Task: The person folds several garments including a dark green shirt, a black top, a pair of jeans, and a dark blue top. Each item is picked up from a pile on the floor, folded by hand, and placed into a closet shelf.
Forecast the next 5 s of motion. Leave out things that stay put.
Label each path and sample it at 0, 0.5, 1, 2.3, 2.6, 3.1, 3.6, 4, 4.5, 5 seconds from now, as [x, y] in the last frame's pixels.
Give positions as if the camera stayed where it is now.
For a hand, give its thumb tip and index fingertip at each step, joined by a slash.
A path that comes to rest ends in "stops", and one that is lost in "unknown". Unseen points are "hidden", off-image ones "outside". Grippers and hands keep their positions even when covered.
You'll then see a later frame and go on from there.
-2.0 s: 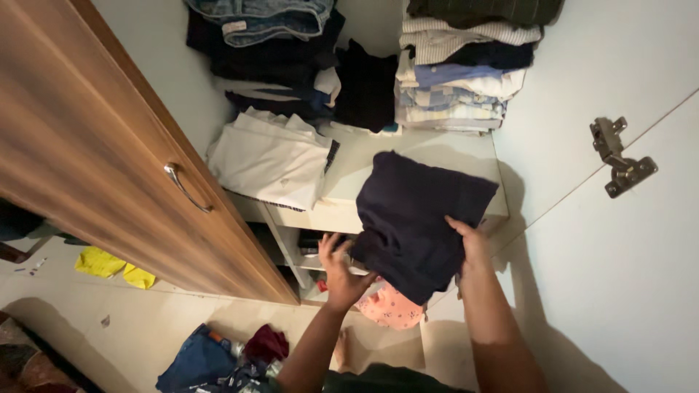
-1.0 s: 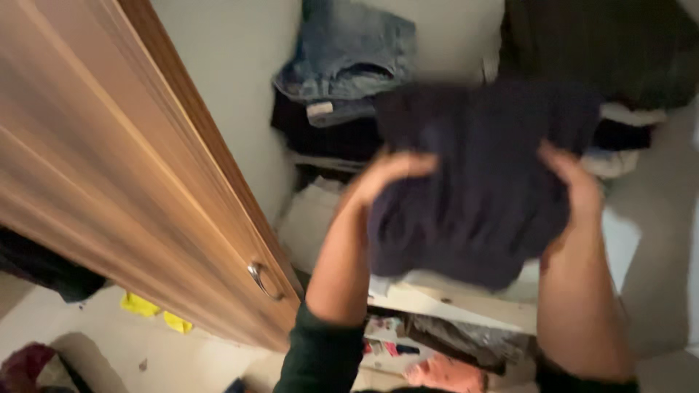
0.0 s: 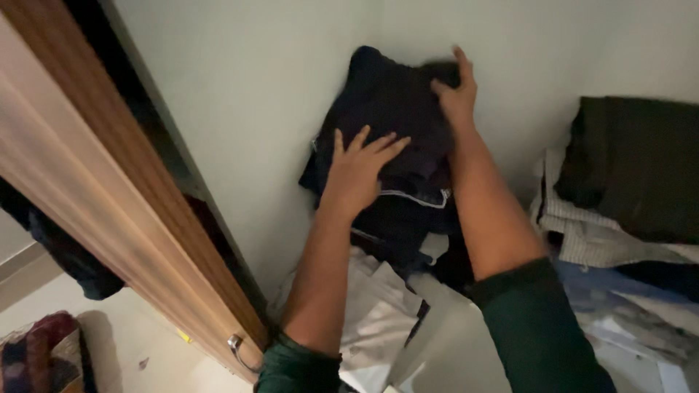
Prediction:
dark navy folded garment: [393, 122] [391, 95] [389, 121] hidden hidden hidden hidden hidden hidden hidden
left hand: [374, 175]/[409, 137] [379, 162]/[398, 121] [377, 161]/[389, 126] outside outside outside outside outside outside outside
right hand: [434, 79]/[458, 48] [457, 39]/[464, 24] [356, 92]/[365, 72] outside outside outside outside outside outside outside

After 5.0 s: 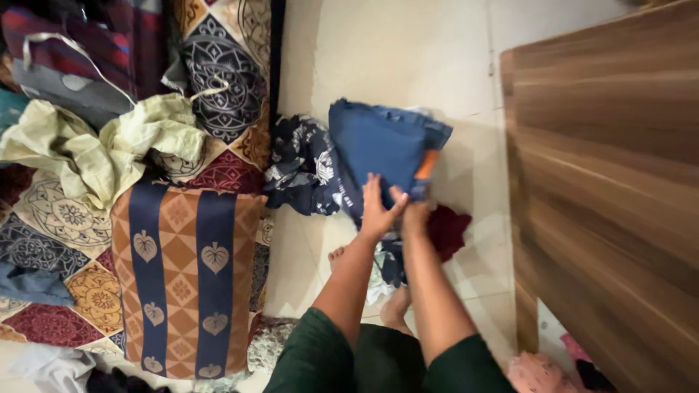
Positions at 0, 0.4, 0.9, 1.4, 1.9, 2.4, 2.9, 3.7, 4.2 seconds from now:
folded blue jeans: [384, 147] [406, 226] [471, 360] outside outside outside hidden outside hidden
left hand: [403, 196]/[374, 173] [354, 248]/[392, 248] [409, 302]/[438, 298] outside outside unknown
right hand: [394, 191]/[410, 181] [376, 286]/[395, 247] outside/[505, 390] outside outside outside outside outside unknown

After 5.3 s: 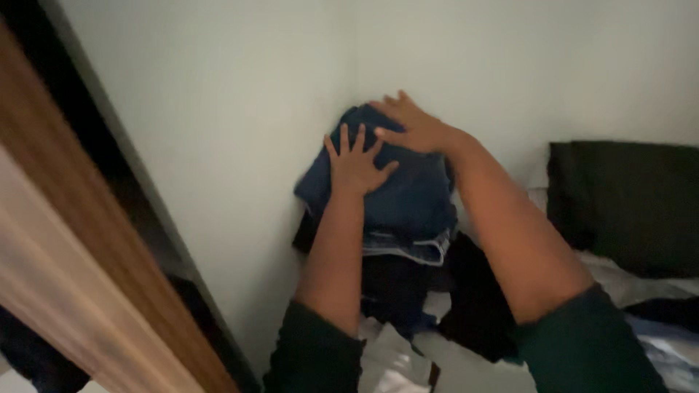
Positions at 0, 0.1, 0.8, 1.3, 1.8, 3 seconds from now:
folded blue jeans: [388, 186] [379, 179] [380, 170] [382, 174] hidden hidden
left hand: [397, 166]/[378, 140] [396, 170]/[375, 144] [381, 165]/[367, 150] [541, 340]/[535, 319] outside outside
right hand: [380, 134]/[378, 104] [364, 144]/[362, 123] [436, 207]/[423, 189] outside/[487, 362] outside outside

